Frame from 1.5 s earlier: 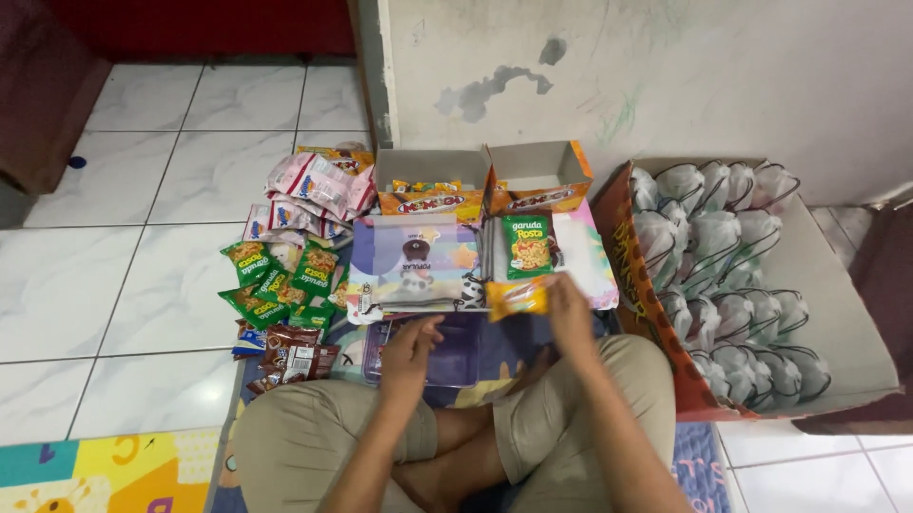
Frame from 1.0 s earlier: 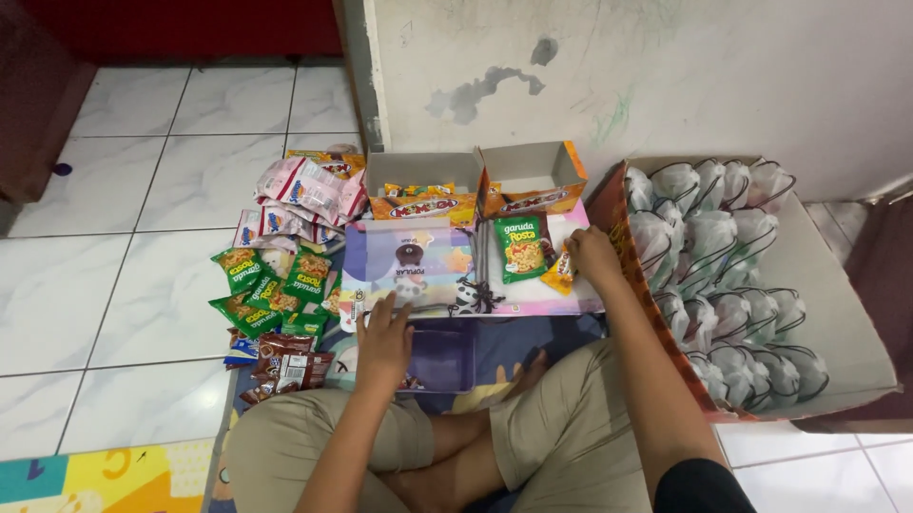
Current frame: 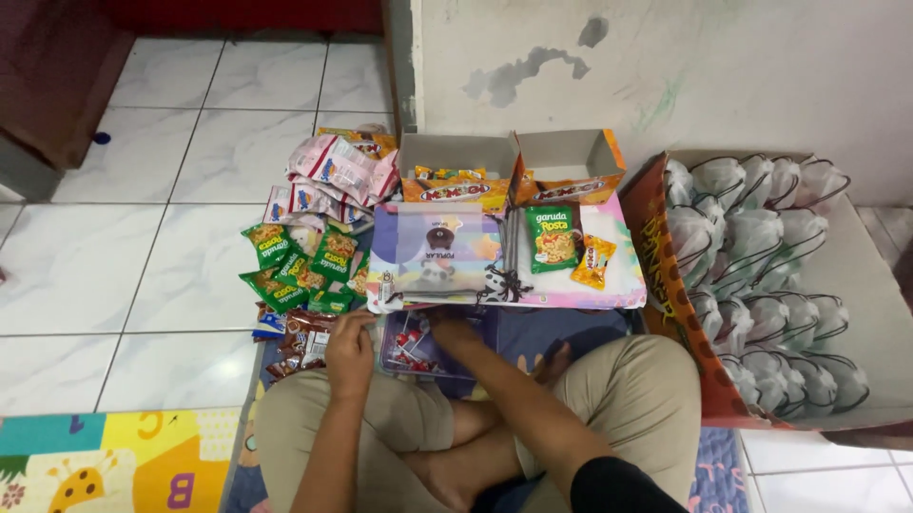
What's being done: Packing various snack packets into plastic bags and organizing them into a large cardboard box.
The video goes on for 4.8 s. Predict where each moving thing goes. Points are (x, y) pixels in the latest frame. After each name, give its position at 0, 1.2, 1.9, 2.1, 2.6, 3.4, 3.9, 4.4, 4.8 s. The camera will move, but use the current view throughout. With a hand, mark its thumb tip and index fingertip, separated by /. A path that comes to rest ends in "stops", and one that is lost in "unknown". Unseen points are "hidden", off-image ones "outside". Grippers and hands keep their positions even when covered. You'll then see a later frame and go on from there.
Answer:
green Garuda Rosta packet: (552, 238) (552, 238) (551, 209) (511, 248) (484, 301) (460, 331) (451, 327) (443, 331) (437, 326)
frosted drawstring bag with bear print: (439, 252) (439, 252) (429, 254) (416, 269) (403, 290) (463, 334) (473, 353) stops
left hand: (360, 329)/(375, 325) (372, 326)/(386, 322) (426, 297)/(429, 293) (438, 301)/(441, 300) (441, 314)/(444, 311) (408, 306)/(407, 281) (435, 336)/(440, 321) (433, 341)/(431, 328) (431, 344)/(430, 326)
right hand: (427, 310)/(428, 316) (559, 253)/(558, 240) (568, 213)/(560, 187) (529, 257)/(538, 226) (493, 309)/(503, 290) (482, 317)/(487, 284) (524, 331)/(520, 310) (507, 308)/(496, 293) (519, 299)/(503, 292)

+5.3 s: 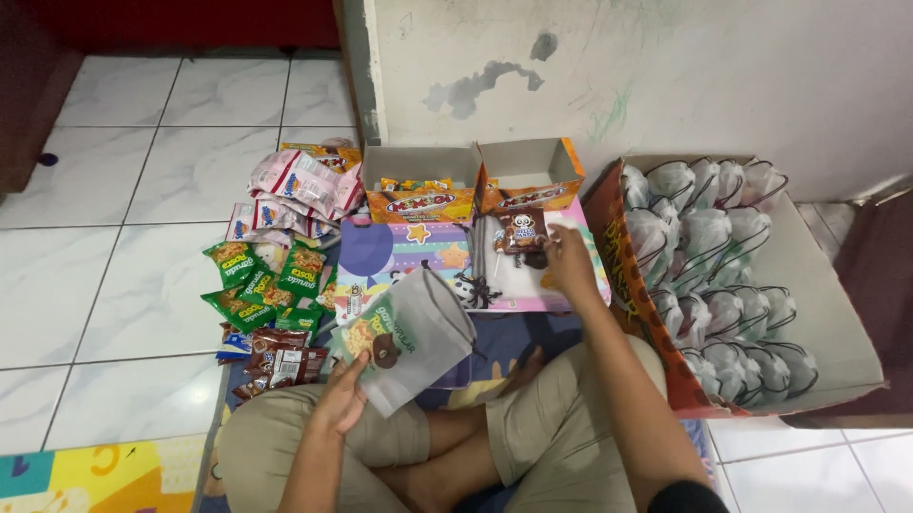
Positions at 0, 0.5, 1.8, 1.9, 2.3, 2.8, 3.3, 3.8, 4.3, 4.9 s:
yellow-orange snack packet: (549, 278) (555, 273) (413, 397) (413, 401) (413, 396) (405, 397) hidden hidden hidden hidden
green Garuda Rosta packet: (371, 332) (372, 335) (410, 326) (413, 329) (414, 322) (402, 328) (433, 385) (419, 412) (421, 405) (408, 384)
frosted drawstring bag with bear print: (404, 339) (404, 340) (440, 350) (443, 351) (448, 347) (437, 340) (446, 374) (445, 392) (439, 385) (431, 361)
brown Hello Panda packet: (522, 231) (522, 231) (522, 231) (522, 231) (522, 231) (522, 231) (522, 231) (522, 231) (519, 235) (529, 287)
left hand: (366, 353)/(373, 340) (367, 352)/(372, 337) (401, 348)/(411, 338) (408, 348)/(417, 337) (405, 342)/(413, 332) (393, 348)/(402, 332) (391, 412)/(463, 403) (391, 386)/(417, 374) (380, 380)/(412, 368) (369, 357)/(405, 347)
right hand: (549, 242)/(547, 226) (572, 251)/(562, 245) (464, 340)/(459, 315) (459, 344)/(453, 319) (457, 349)/(449, 328) (491, 313)/(474, 305) (468, 406)/(449, 409) (529, 340)/(500, 342) (532, 226)/(540, 210) (545, 292)/(545, 259)

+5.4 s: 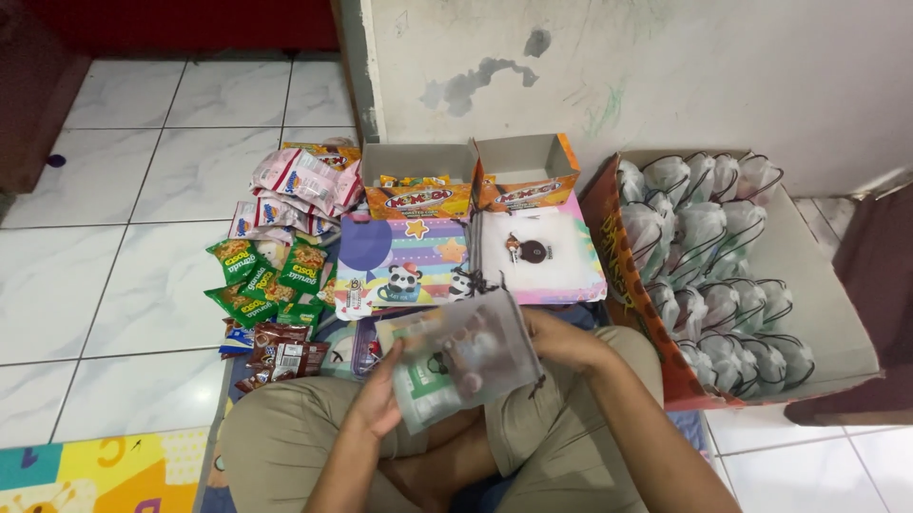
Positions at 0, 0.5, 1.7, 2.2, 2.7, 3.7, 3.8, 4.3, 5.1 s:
green Garuda Rosta packet: (427, 379) (423, 393) hidden hidden hidden hidden hidden hidden (417, 363)
frosted drawstring bag with bear print: (459, 359) (467, 367) (469, 360) (472, 360) (479, 367) (472, 365) (474, 368) (469, 370) (417, 322)
brown Hello Panda packet: (475, 351) (455, 358) (438, 356) (438, 350) (441, 361) (432, 359) (434, 357) (433, 349) (376, 323)
left hand: (401, 341)/(438, 337) (404, 340)/(437, 340) (407, 343)/(422, 335) (425, 354)/(429, 338) (400, 335)/(433, 333) (420, 345)/(424, 335) (422, 348)/(426, 340) (439, 362)/(430, 331) (375, 333)/(376, 317)
right hand: (497, 352)/(474, 323) (497, 345)/(477, 320) (537, 365)/(520, 350) (535, 356)/(519, 345) (537, 349)/(522, 342) (536, 332)/(521, 332) (534, 330)/(519, 330) (517, 290)/(497, 297) (508, 241)/(516, 225)

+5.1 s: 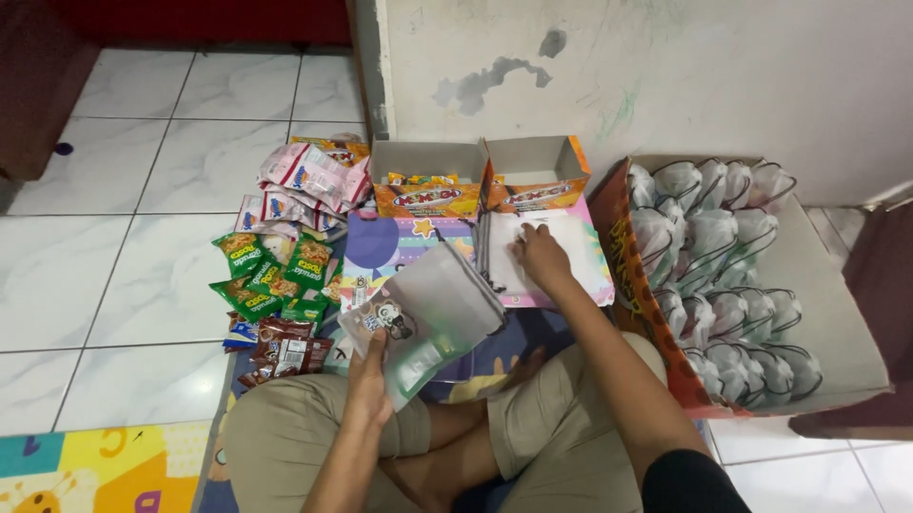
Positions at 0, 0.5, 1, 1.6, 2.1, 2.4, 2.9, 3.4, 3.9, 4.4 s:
green Garuda Rosta packet: (421, 362) (416, 359) (434, 371) (426, 374) (434, 376) (426, 373) (447, 357) (435, 301) (425, 251) (425, 251)
frosted drawstring bag with bear print: (422, 321) (421, 315) (447, 329) (442, 324) (450, 338) (440, 326) (429, 343) (402, 246) (414, 270) (414, 270)
brown Hello Panda packet: (381, 321) (378, 314) (407, 317) (405, 319) (418, 320) (400, 318) (388, 355) hidden hidden hidden
left hand: (380, 330)/(381, 314) (384, 321)/(390, 315) (407, 326)/(417, 324) (406, 319)/(419, 318) (415, 325)/(423, 328) (397, 324)/(412, 321) (382, 364)/(379, 341) (375, 290)/(316, 251) (391, 335)/(412, 299) (391, 322)/(403, 296)
right hand: (515, 242)/(523, 226) (518, 243)/(526, 211) (491, 347)/(464, 325) (504, 340)/(479, 322) (496, 346)/(500, 350) (494, 332)/(491, 340) (470, 343)/(474, 274) (435, 267)/(418, 251) (426, 319)/(405, 304) (429, 312)/(412, 295)

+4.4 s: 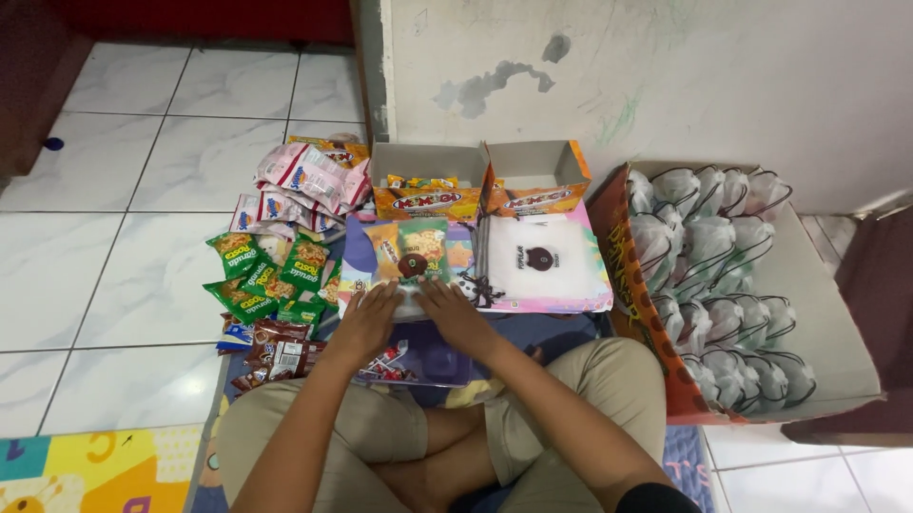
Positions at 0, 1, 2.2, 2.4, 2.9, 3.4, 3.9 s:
left hand: (390, 321)/(402, 295) (388, 335)/(376, 318) (359, 328)/(356, 324) (360, 330)/(357, 326) (322, 329)/(319, 325) (397, 329)/(402, 286) (410, 313)/(416, 283)
right hand: (429, 311)/(411, 294) (474, 322)/(475, 300) (485, 320)/(483, 313) (483, 322)/(482, 314) (522, 310)/(524, 309) (439, 328)/(437, 282) (420, 309)/(411, 273)

